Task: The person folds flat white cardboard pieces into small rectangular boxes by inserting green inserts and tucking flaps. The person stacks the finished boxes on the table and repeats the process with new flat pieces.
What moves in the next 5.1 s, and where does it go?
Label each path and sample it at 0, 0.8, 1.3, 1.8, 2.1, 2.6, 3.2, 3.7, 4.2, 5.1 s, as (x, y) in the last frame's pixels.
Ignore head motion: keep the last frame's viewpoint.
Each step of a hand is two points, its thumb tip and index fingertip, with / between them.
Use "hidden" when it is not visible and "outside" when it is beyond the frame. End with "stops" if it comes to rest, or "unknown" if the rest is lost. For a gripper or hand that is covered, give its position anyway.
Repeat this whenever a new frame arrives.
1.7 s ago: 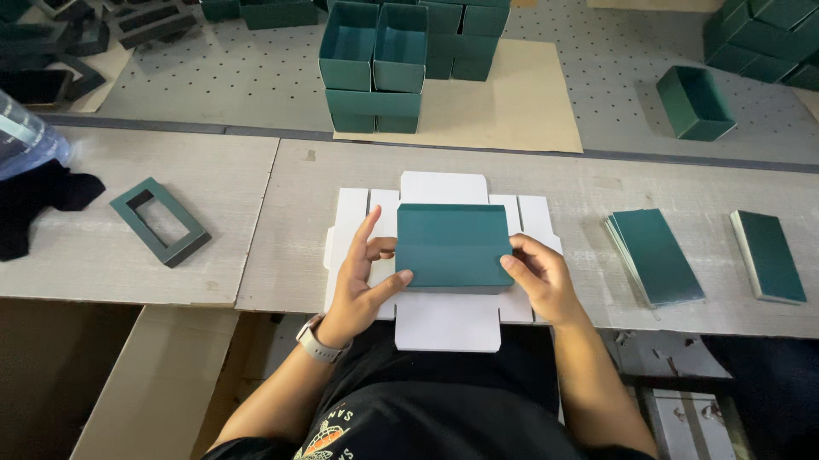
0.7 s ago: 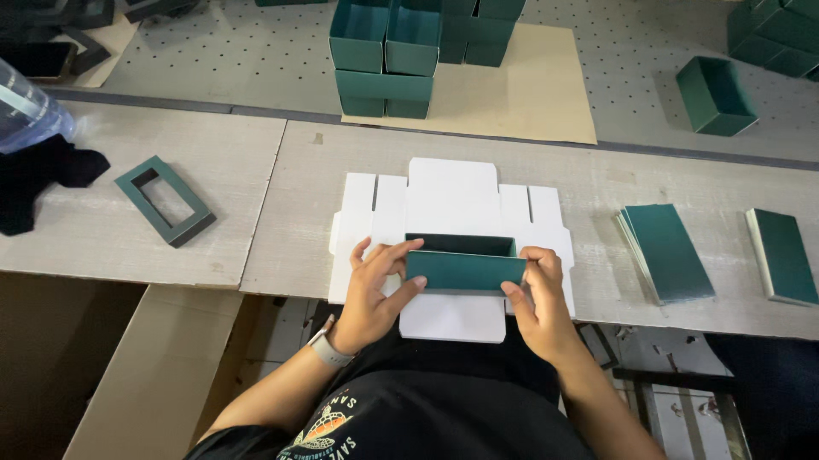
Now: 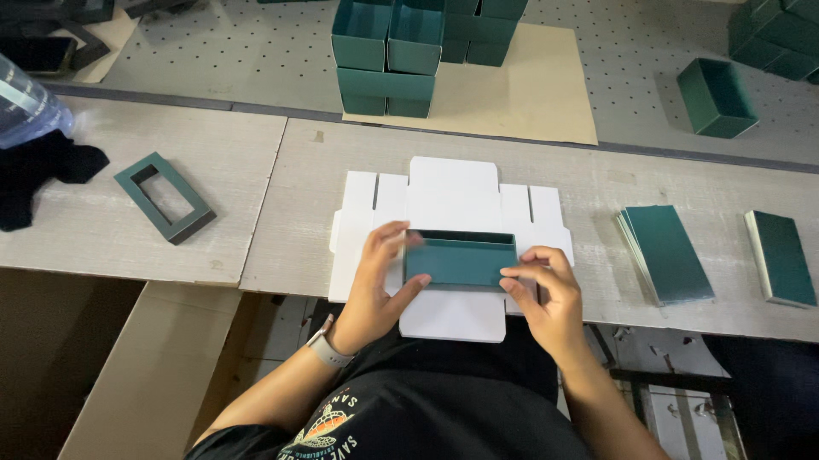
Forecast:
green rectangular cardboard box: (459, 259) (460, 262) (475, 346) (464, 274) (462, 284) (464, 293) (464, 286) (465, 285) (460, 284) (453, 262)
left hand: (428, 279)/(414, 242) (434, 300)/(420, 282) (422, 396)/(383, 348) (430, 292)/(432, 307) (428, 290)/(425, 316) (436, 298)/(425, 322) (431, 291)/(427, 314) (438, 292)/(426, 313) (439, 293)/(428, 312) (449, 292)/(440, 288)
right hand: (502, 280)/(505, 272) (484, 295)/(502, 293) (512, 397)/(533, 380) (471, 320)/(492, 325) (467, 334)/(488, 333) (469, 350)/(483, 340) (471, 338)/(495, 327) (475, 341)/(514, 341) (483, 348)/(489, 329) (482, 303)/(475, 280)

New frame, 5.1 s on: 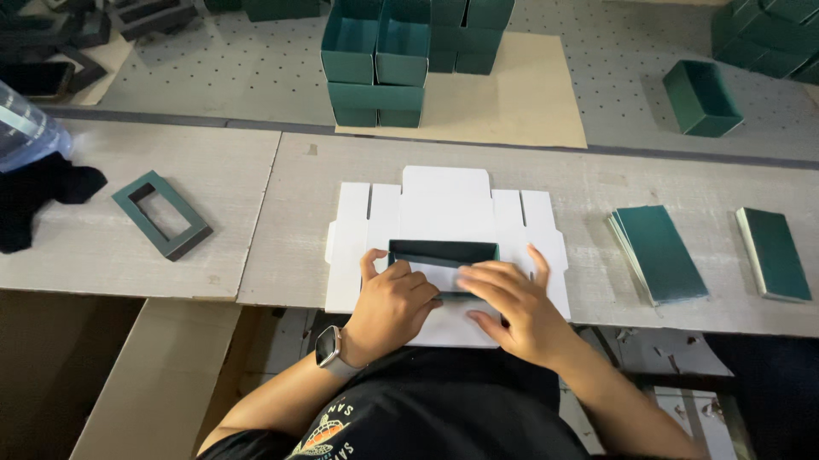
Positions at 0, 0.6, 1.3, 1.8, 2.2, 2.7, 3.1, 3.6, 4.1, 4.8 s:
green rectangular cardboard box: (443, 268) (443, 273) (432, 275) (428, 270) (432, 270) (437, 272) (437, 269) (436, 270) (427, 255) outside
green insert card: (660, 252) (656, 249) (454, 266) (429, 270) (434, 271) (437, 274) (436, 275) (435, 274) (428, 260) hidden
left hand: (441, 298)/(431, 295) (436, 304)/(429, 273) (386, 266)/(391, 246) (387, 280)/(387, 249) (390, 283)/(386, 259) (388, 288)/(376, 266) (389, 285)/(376, 266) (405, 281)/(385, 258) (393, 308)/(394, 292) (387, 269)/(383, 263)
right hand: (472, 308)/(465, 285) (658, 278)/(661, 262) (498, 282)/(479, 279) (486, 291)/(473, 257) (488, 289)/(482, 257) (478, 298)/(481, 264) (477, 296)/(479, 266) (460, 282)/(474, 267) (480, 281)/(478, 273) (419, 1)/outside

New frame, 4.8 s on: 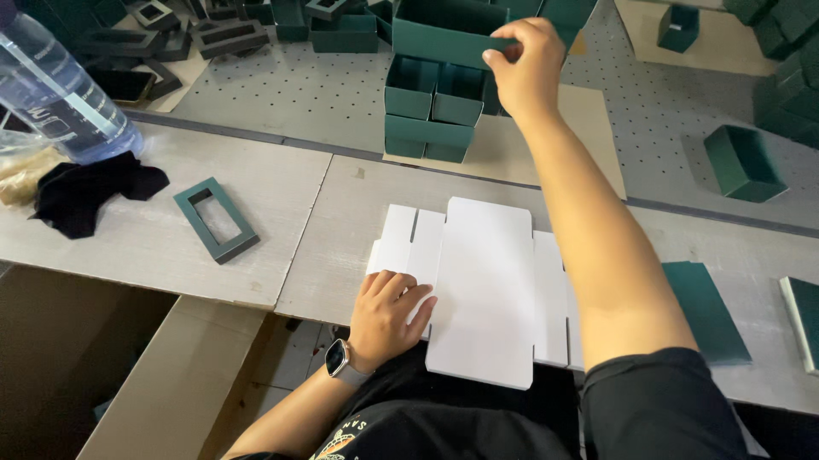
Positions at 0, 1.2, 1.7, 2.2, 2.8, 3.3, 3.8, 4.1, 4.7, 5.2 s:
green rectangular cardboard box: (450, 32) (444, 38) (459, 66) stops
left hand: (433, 296)/(429, 290) (433, 296)/(428, 296) (432, 298)/(429, 293) (389, 337)/(355, 253) (401, 354)/(388, 282) (454, 404)/(458, 316) (452, 366)/(458, 320) (440, 345)/(460, 334) (463, 323)/(451, 300) (482, 353)/(465, 307)
right hand: (489, 52)/(493, 40) (475, 51)/(478, 40) (498, 118)/(510, 84) (592, 375)/(624, 303) (570, 397)/(591, 326) (522, 405)/(528, 345) (544, 359)/(534, 340) (560, 354)/(532, 341) (519, 332)/(533, 304) (505, 343)/(510, 317)

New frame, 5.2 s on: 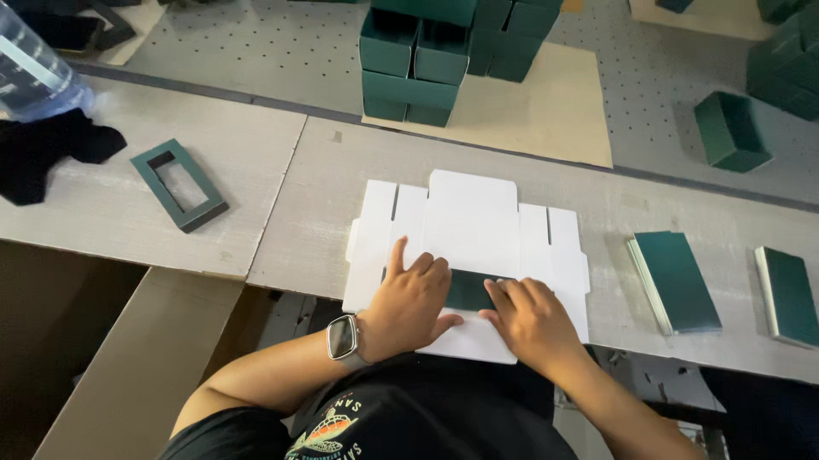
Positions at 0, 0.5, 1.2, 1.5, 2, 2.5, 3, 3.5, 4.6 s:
flat white box blank with green underside: (470, 259) (469, 256) (470, 251) (470, 250) (472, 249) (474, 253) (510, 250) (480, 249) (471, 236)
left hand: (460, 321)/(444, 276) (452, 300)/(444, 285) (449, 260)/(455, 245) (448, 262)/(453, 229) (452, 261)/(453, 214) (463, 282)/(485, 260) (403, 204)/(419, 210) (419, 338)/(433, 257) (450, 281)/(463, 236)
right hand: (483, 311)/(490, 285) (480, 305)/(488, 285) (488, 267)/(487, 245) (484, 262)/(482, 248) (496, 273)/(485, 241) (617, 280)/(631, 241) (577, 347)/(596, 298) (529, 305)/(530, 280) (484, 290)/(479, 269)

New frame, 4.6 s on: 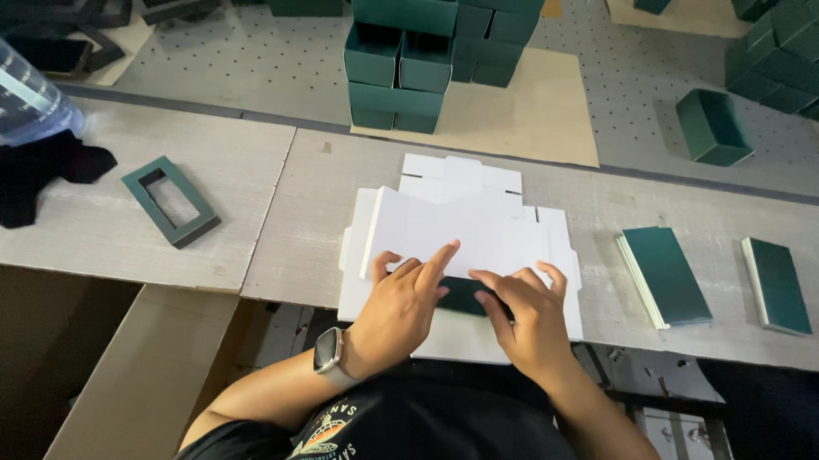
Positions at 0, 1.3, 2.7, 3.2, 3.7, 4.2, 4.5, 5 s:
flat white box blank with green underside: (461, 243) (463, 236) (470, 246) (483, 259) (497, 239) (469, 265) stops
left hand: (442, 288)/(451, 243) (424, 279)/(436, 288) (438, 361)/(432, 308) (416, 304)/(422, 309) (352, 225)/(377, 223) (375, 246)/(371, 190) (388, 274)/(407, 244) (421, 360)/(418, 285)
right hand: (475, 296)/(469, 276) (502, 316)/(486, 302) (452, 280)/(428, 295) (570, 316)/(543, 268) (530, 331)/(530, 290) (512, 350)/(501, 309) (525, 332)/(502, 293) (509, 314)/(504, 291)

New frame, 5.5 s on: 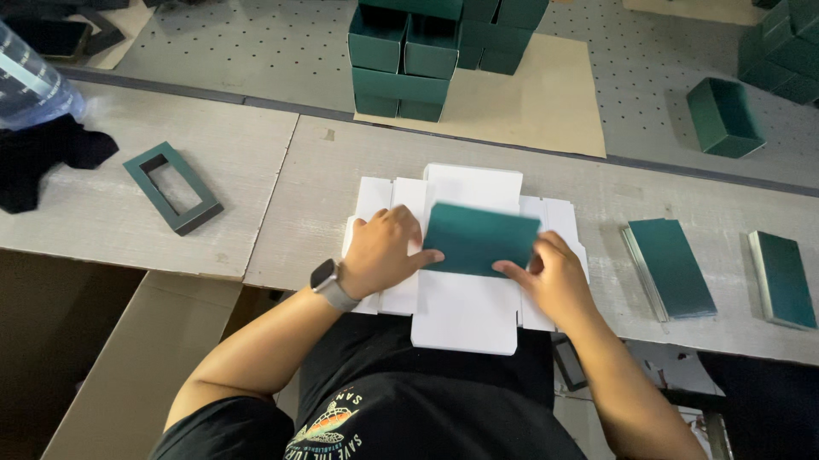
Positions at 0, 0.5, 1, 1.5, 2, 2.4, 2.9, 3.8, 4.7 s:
flat white box blank with green underside: (472, 241) (472, 244) (470, 253) (470, 242) (471, 242) (508, 232) (469, 228) (464, 235) (465, 222)
left hand: (437, 261)/(415, 250) (446, 253)/(423, 267) (442, 299)/(443, 279) (444, 265)/(441, 267) (477, 289)/(489, 229) (410, 195)/(416, 224) (413, 314)/(418, 207) (439, 294)/(453, 279) (460, 268)/(461, 261)
right hand: (501, 267)/(523, 254) (522, 257)/(518, 270) (488, 304)/(489, 284) (488, 269)/(493, 267) (520, 266)/(520, 217) (606, 285)/(601, 275) (516, 291)/(521, 281) (478, 297)/(487, 279) (484, 281)/(490, 247)

